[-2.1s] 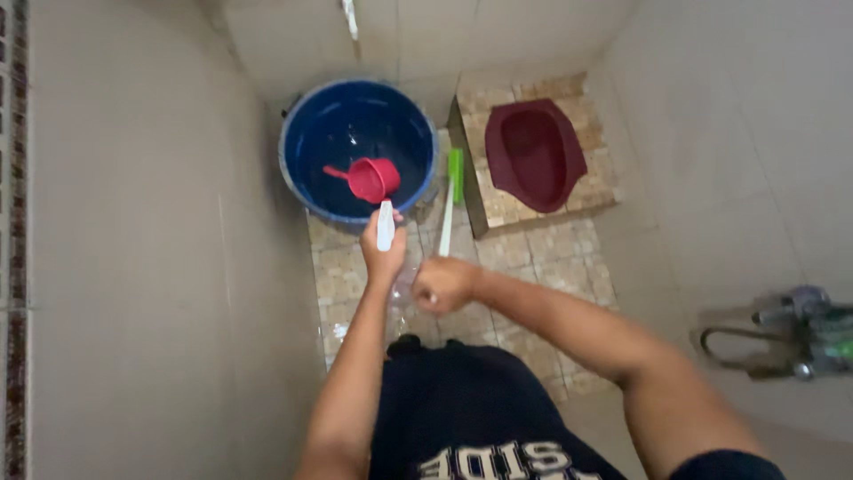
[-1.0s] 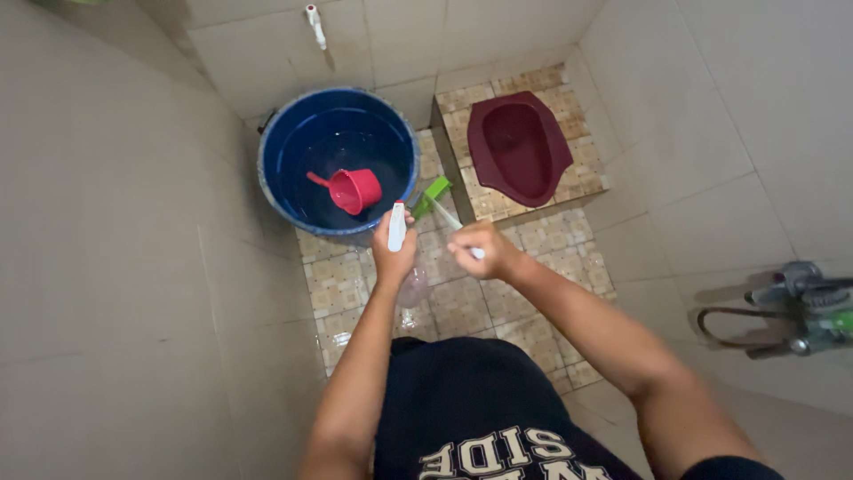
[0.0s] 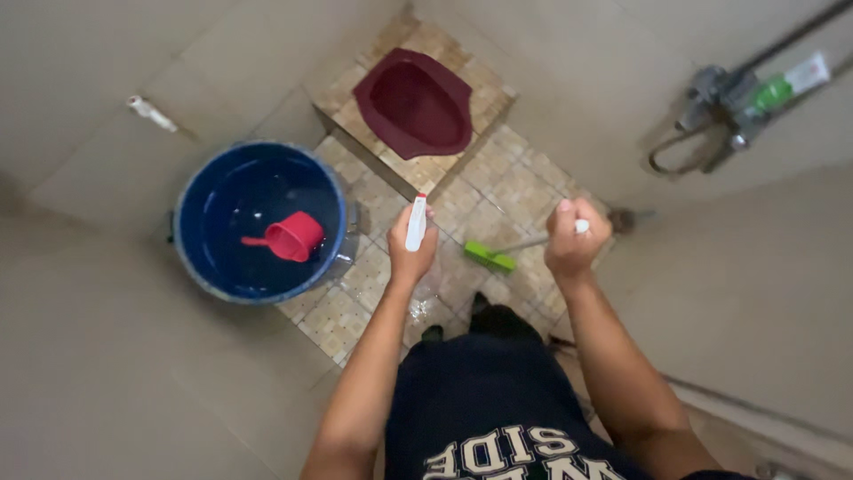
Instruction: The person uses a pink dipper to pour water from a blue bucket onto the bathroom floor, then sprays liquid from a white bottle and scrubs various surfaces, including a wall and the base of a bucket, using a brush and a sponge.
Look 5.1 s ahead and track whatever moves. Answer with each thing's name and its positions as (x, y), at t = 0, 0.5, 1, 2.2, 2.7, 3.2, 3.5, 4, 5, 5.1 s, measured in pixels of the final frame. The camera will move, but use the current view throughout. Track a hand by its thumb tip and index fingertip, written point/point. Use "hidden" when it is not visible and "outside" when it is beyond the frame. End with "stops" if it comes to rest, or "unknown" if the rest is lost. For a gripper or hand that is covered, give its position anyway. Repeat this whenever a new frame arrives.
clear spray bottle with white trigger head: (417, 243) (501, 212) (562, 155) (750, 64) (758, 62) (763, 68) (759, 70) (757, 71) (763, 76) (763, 76)
long-handled green floor brush: (530, 244) (612, 240) (672, 195) (737, 143) (754, 149) (741, 137) (737, 140) (736, 146) (733, 150) (737, 156)
left hand: (430, 228)/(427, 208) (516, 199)/(522, 181) (575, 152)/(569, 128) (766, 69)/(771, 55) (776, 63)/(777, 46) (779, 70)/(782, 52) (772, 74)/(775, 53) (767, 78)/(773, 56) (777, 83)/(765, 67) (778, 83)/(765, 67)
right hand: (568, 202)/(563, 230) (713, 214)/(697, 228) (800, 152)/(780, 165) (849, 106)/outside (851, 107)/outside (793, 104)/(801, 107) (777, 113)/(789, 119) (770, 122)/(786, 128) (762, 128)/(776, 136) (759, 130)/(772, 140)

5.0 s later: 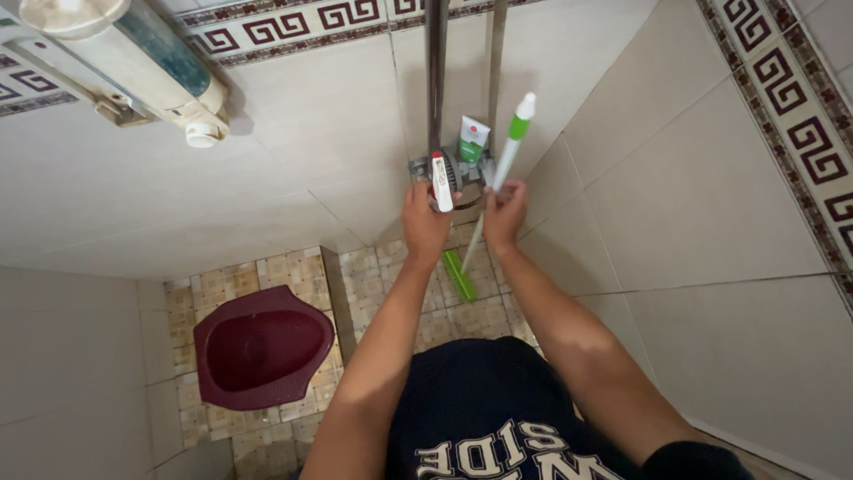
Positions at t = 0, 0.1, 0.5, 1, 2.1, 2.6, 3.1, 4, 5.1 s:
clear spray bottle with white trigger head: (443, 197) (443, 197) (442, 197) (441, 198) (408, 213) (368, 235) (292, 310) outside outside
grey hand scrub brush: (452, 172) (452, 172) (452, 172) (452, 172) (449, 179) (435, 213) (331, 291) outside outside
left hand: (457, 192)/(435, 191) (457, 191)/(436, 190) (459, 193)/(435, 189) (457, 193)/(434, 189) (423, 210)/(408, 207) (385, 227)/(370, 230) (301, 299)/(274, 278) outside outside
right hand: (488, 188)/(504, 183) (489, 189)/(505, 183) (484, 181)/(487, 180) (481, 184)/(499, 164) (458, 190)/(460, 188) (448, 233)/(448, 234) (355, 309)/(356, 299) (325, 479)/(317, 468) outside

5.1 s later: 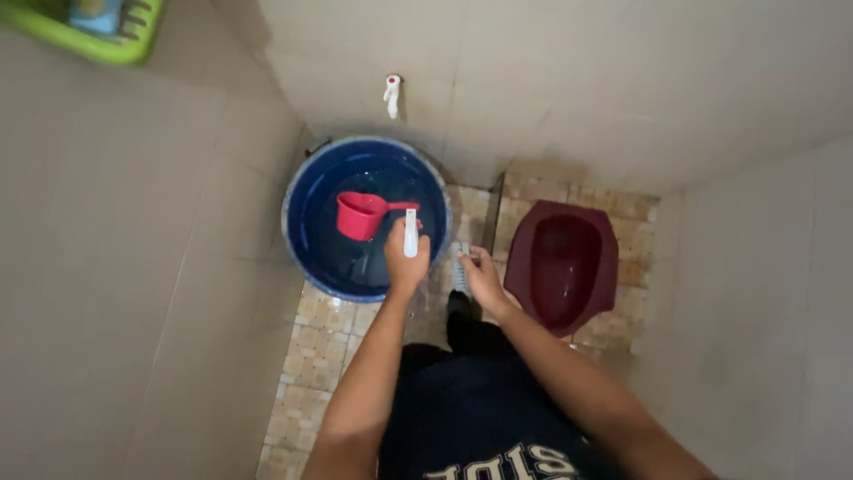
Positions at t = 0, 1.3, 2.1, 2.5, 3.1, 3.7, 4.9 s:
clear spray bottle with white trigger head: (412, 249) (387, 148) (396, 140) (390, 143) (387, 147) (383, 144) (378, 148)
grey hand scrub brush: (461, 268) (379, 85) (386, 89) (389, 90) (396, 100) (408, 130) (407, 84)
left hand: (421, 237)/(416, 223) (395, 135)/(386, 121) (402, 125)/(397, 115) (398, 131)/(392, 120) (393, 134)/(386, 119) (391, 128)/(384, 117) (383, 133)/(376, 121)
right hand: (460, 254)/(465, 248) (385, 102)/(369, 78) (392, 102)/(376, 90) (394, 104)/(376, 90) (396, 112)/(396, 76) (415, 104)/(403, 114) (404, 91)/(405, 62)

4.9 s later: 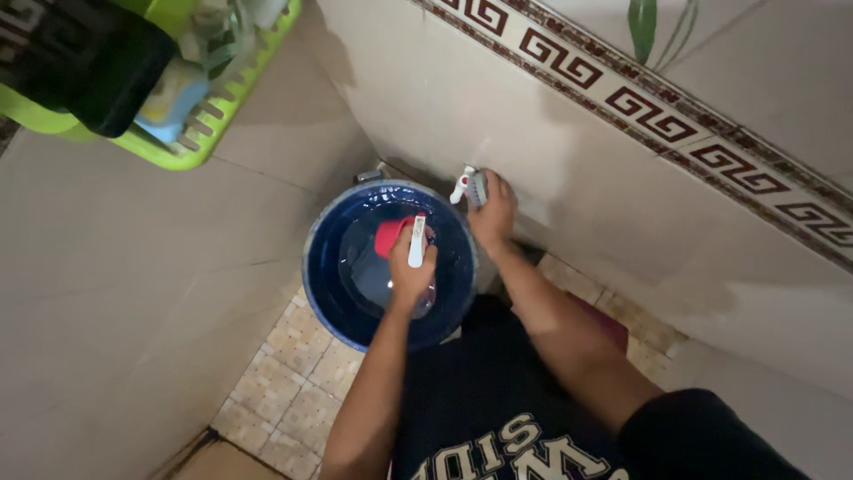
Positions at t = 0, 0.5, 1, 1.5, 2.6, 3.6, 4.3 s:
clear spray bottle with white trigger head: (418, 260) (412, 260) (414, 267) (426, 254) (433, 266) (437, 249) (440, 263)
grey hand scrub brush: (477, 189) (432, 211) (454, 205) (460, 179) (463, 206) (472, 181) (433, 185)
left hand: (430, 245)/(428, 229) (423, 243)/(419, 225) (424, 248)/(419, 235) (437, 242)/(433, 226) (441, 251)/(434, 238) (447, 234)/(440, 219) (449, 249)/(444, 235)
right hand: (471, 194)/(485, 168) (424, 218)/(430, 189) (450, 199)/(467, 173) (449, 192)/(472, 155) (478, 184)/(457, 192) (457, 180)/(483, 164) (428, 201)/(426, 178)

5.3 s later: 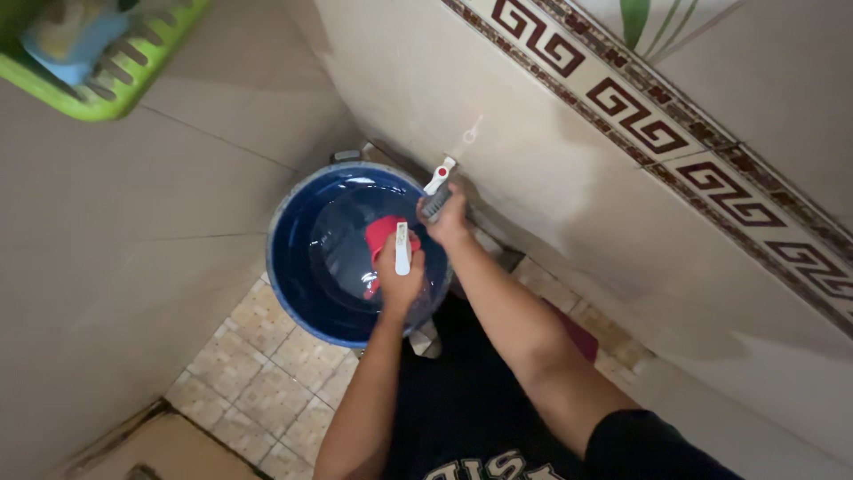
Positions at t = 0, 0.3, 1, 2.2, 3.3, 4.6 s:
clear spray bottle with white trigger head: (407, 267) (406, 252) (408, 238) (392, 245) (385, 255) (385, 244)
left hand: (415, 252)/(410, 235) (418, 237)/(413, 220) (420, 226)/(417, 210) (403, 232)/(398, 216) (395, 242)/(388, 229) (396, 227)/(388, 217)
right hand: (450, 185)/(433, 187) (444, 193)/(422, 196) (449, 185)/(439, 185) (450, 188)/(440, 188) (470, 172)/(459, 171) (438, 201)/(416, 203)

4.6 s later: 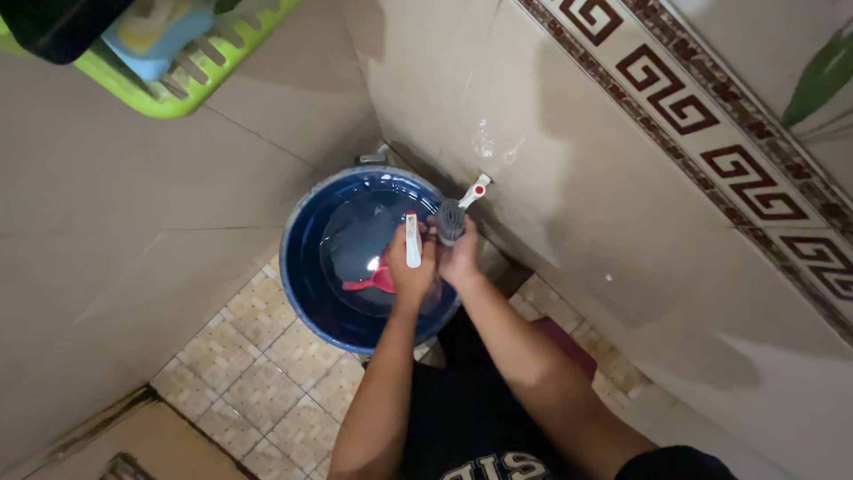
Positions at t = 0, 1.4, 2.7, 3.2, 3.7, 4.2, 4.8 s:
clear spray bottle with white trigger head: (416, 257) (419, 256) (388, 281) (403, 262) (423, 244) (421, 240) (429, 244)
grey hand scrub brush: (450, 221) (463, 219) (460, 221) (466, 210) (463, 226) (452, 215) (468, 216)
left hand: (429, 241)/(422, 231) (431, 243)/(427, 227) (401, 267)/(399, 248) (415, 248)/(413, 230) (437, 229)/(431, 213) (433, 224)/(428, 209) (442, 229)/(437, 213)
right hand: (465, 215)/(443, 215) (481, 206)/(461, 209) (467, 209)/(474, 202) (485, 202)/(465, 201) (475, 209)/(455, 216) (464, 200)/(449, 205) (479, 210)/(488, 204)

